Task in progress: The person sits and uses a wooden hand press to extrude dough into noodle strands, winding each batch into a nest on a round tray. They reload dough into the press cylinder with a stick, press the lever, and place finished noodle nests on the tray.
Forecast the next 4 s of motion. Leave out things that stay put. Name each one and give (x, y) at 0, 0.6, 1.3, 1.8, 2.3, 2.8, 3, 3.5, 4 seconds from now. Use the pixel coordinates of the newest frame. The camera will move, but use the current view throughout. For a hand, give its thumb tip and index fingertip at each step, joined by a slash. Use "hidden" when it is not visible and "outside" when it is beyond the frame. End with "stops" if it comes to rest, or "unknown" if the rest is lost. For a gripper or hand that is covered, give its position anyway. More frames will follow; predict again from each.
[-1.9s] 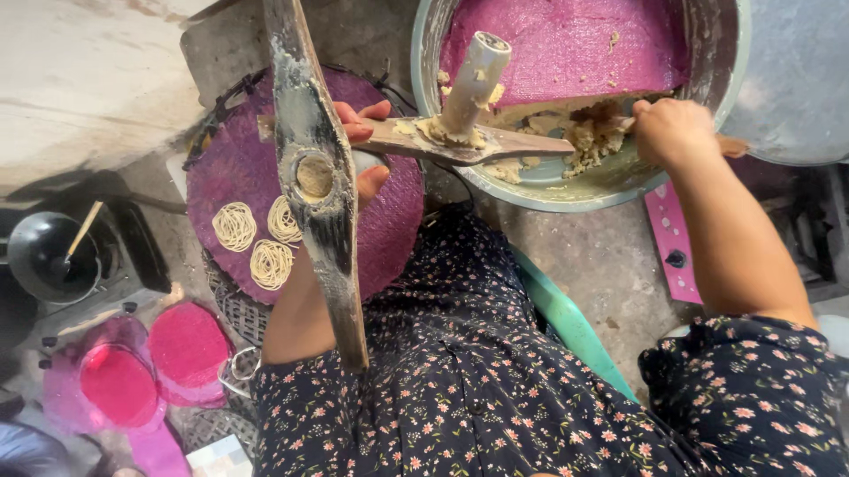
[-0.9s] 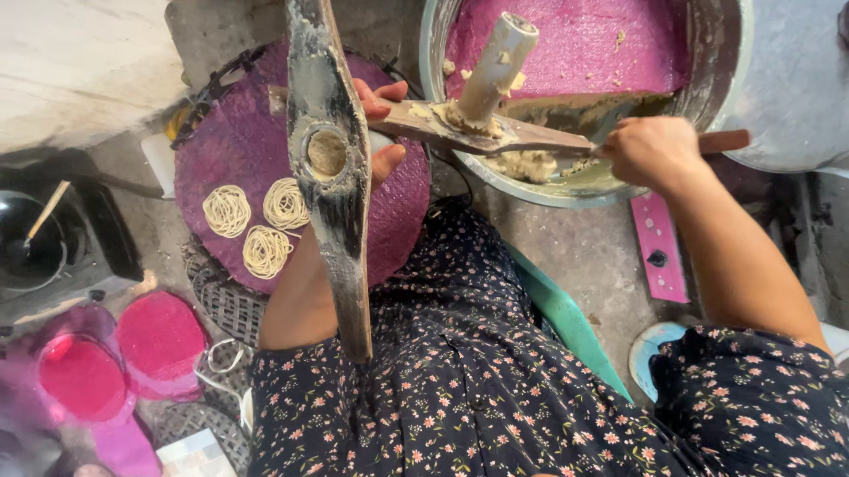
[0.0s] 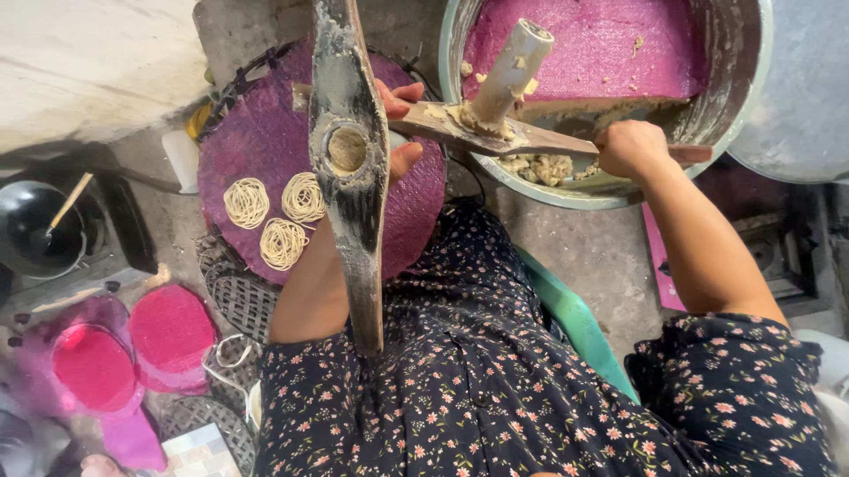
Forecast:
wooden press handle with metal cylinder: (348, 148) (356, 152) (339, 164) (371, 139) (524, 84) (499, 54) (504, 58) (521, 69) (496, 57)
wooden press handle with white plunger: (483, 130) (487, 136) (477, 144) (457, 180) (547, 118) (516, 138) (519, 136) (544, 110) (523, 119)
flat wooden stick: (650, 152) (632, 149) (614, 145) (687, 115) outside outside outside outside outside
left hand: (422, 146)/(395, 107) (428, 154)/(404, 114) (412, 158)/(385, 120) (421, 141)/(421, 111) (517, 83)/(521, 47) (500, 38)/(511, 43) (499, 38)/(506, 42) (510, 67)/(503, 51) (490, 53)/(484, 41)
right hand: (598, 156)/(595, 151) (581, 155)/(569, 147) (565, 144)/(559, 144) (654, 128)/(646, 116) (669, 26)/outside outside outside (567, 61)/(596, 44) (669, 1)/outside

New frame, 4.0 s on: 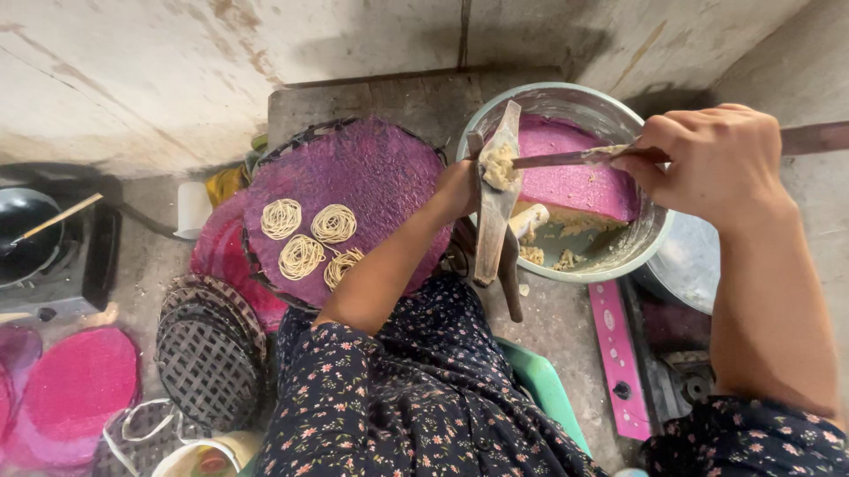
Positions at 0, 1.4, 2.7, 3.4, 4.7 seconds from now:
wooden press handle with metal cylinder: (497, 183) (515, 180) (304, 197) (349, 281) (375, 231)
wooden press handle with white plunger: (512, 232) (531, 240) (450, 198) (495, 263) (421, 197)
flat wooden stick: (683, 148) (600, 207) (570, 269) stops
left hand: (493, 179)/(490, 170) (507, 178)/(505, 165) (357, 177)/(357, 142) (358, 289)/(366, 232) (394, 248)/(383, 222)
right hand: (623, 157)/(659, 152) (591, 200)/(611, 207) (551, 333)/(562, 312) (525, 291)/(437, 238) (531, 191)/(525, 191)

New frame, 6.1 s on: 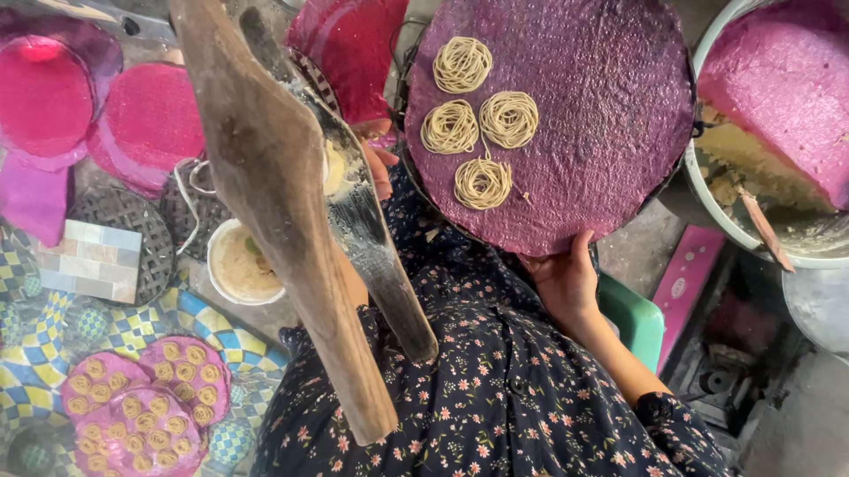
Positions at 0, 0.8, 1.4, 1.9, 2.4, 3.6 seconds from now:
wooden press handle with metal cylinder: (342, 179) (477, 201) (619, 224) (596, 159) (611, 194) (602, 212)
wooden press handle with white plunger: (265, 166) (440, 137) (789, 206) (675, 150) (694, 195) (680, 251)
left hand: (387, 171)/(392, 138) (451, 163)/(443, 117) (593, 101)/outside outside unknown
right hand: (592, 232)/(557, 210) (615, 283)/(549, 264) (824, 329)/(653, 258) (722, 250)/(645, 208) (733, 323)/(676, 261) (690, 369)/(667, 323)

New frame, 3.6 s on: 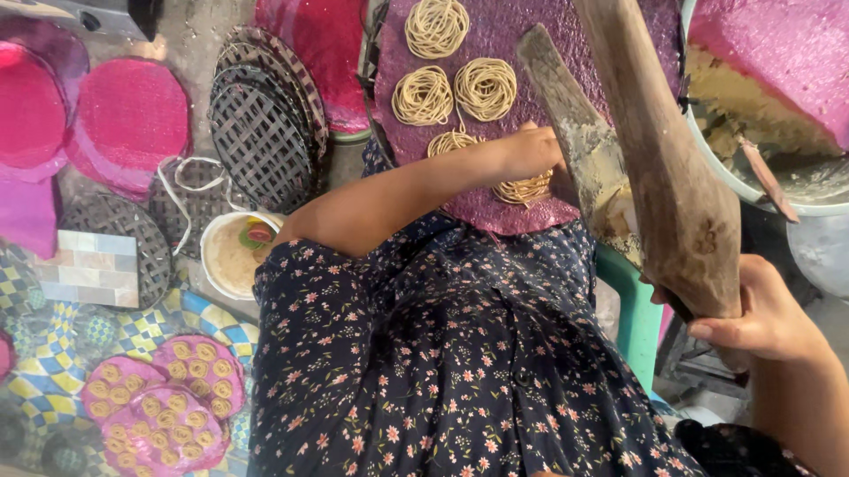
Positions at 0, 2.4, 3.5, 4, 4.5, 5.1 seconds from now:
wooden press handle with metal cylinder: (600, 179) (558, 95) (659, 104) (634, 117) (603, 135) hidden
wooden press handle with white plunger: (683, 212) (635, 109) (743, 125) (696, 125) (669, 157) (660, 184)
right hand: (698, 331)/(672, 287) (693, 224)/(687, 175) (748, 240)/(725, 191) (726, 226)/(693, 224) (697, 263)/(680, 240) (681, 282)/(678, 253)

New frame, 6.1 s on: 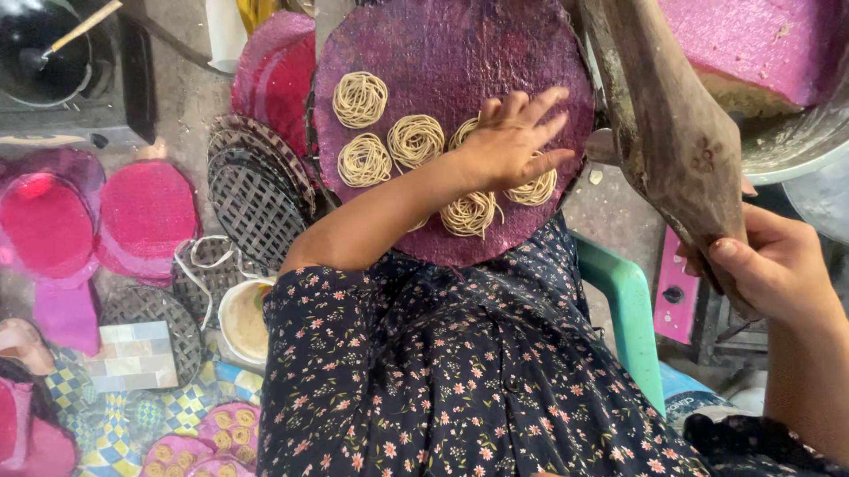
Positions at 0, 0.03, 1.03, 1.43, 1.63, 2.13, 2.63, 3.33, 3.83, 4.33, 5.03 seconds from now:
wooden press handle with metal cylinder: (613, 126) (612, 123) hidden hidden hidden hidden hidden (632, 71) (477, 171) (359, 248) (383, 287)
wooden press handle with white plunger: (687, 148) (688, 146) (609, 56) (639, 88) (619, 63) (608, 113) (615, 110) (696, 75) (490, 77) (294, 200) (311, 238)
round woven tray with purple liner: (451, 126) (451, 126) (451, 126) (451, 126) (451, 126) (451, 126) (451, 126) (451, 126) (451, 126) (486, 117) (551, 83)
left hand: (567, 144)/(561, 112) (569, 134)/(565, 91) outside outside outside outside (571, 71)/(569, 93) (571, 105)/(571, 65) (499, 81)/(491, 63) (294, 142)/(299, 136) (321, 183)/(325, 180)
right hand: (718, 245)/(698, 225) (720, 242)/(699, 223) (669, 137)/(667, 104) (709, 169)/(715, 124) (676, 139)/(693, 86) (660, 176)/(659, 143) (667, 185)/(659, 167) (717, 162)/(702, 147) (628, 136)/(606, 115) (613, 140)/(572, 141) (701, 67)/(670, 68)

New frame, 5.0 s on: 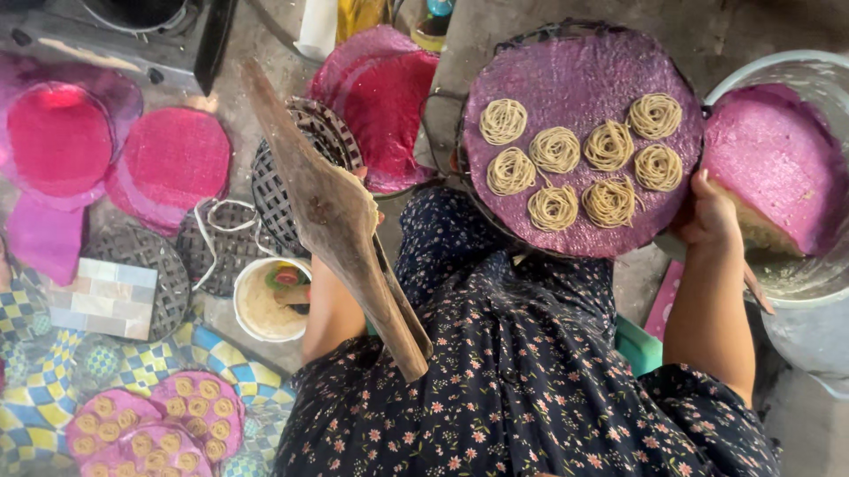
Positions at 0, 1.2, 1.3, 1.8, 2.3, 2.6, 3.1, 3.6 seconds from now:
wooden press handle with metal cylinder: (385, 276) (368, 280) (362, 270) (357, 254) (361, 262) (375, 257) (385, 257) (435, 258)
wooden press handle with white plunger: (332, 212) (319, 226) (315, 218) (312, 198) (325, 191) (341, 189) (350, 194) (400, 169)
round woven tray with purple liner: (581, 140) (616, 135) (606, 132) (567, 117) (508, 138) (509, 132) (514, 127) (517, 128)
left hand: (358, 165)/(360, 164) (357, 179)/(359, 180) (353, 176)/(356, 177) (353, 157)/(356, 160) (357, 151)/(359, 154) (367, 141)/(368, 147) (378, 150)/(378, 155) (428, 150)/(423, 154)
right hand: (697, 165)/(672, 159) (697, 218)/(672, 194) (685, 214)/(661, 191) (611, 216)/(603, 211) (507, 275)/(497, 270) (594, 217)/(583, 214) (528, 243)/(525, 241) (598, 191)/(594, 195)

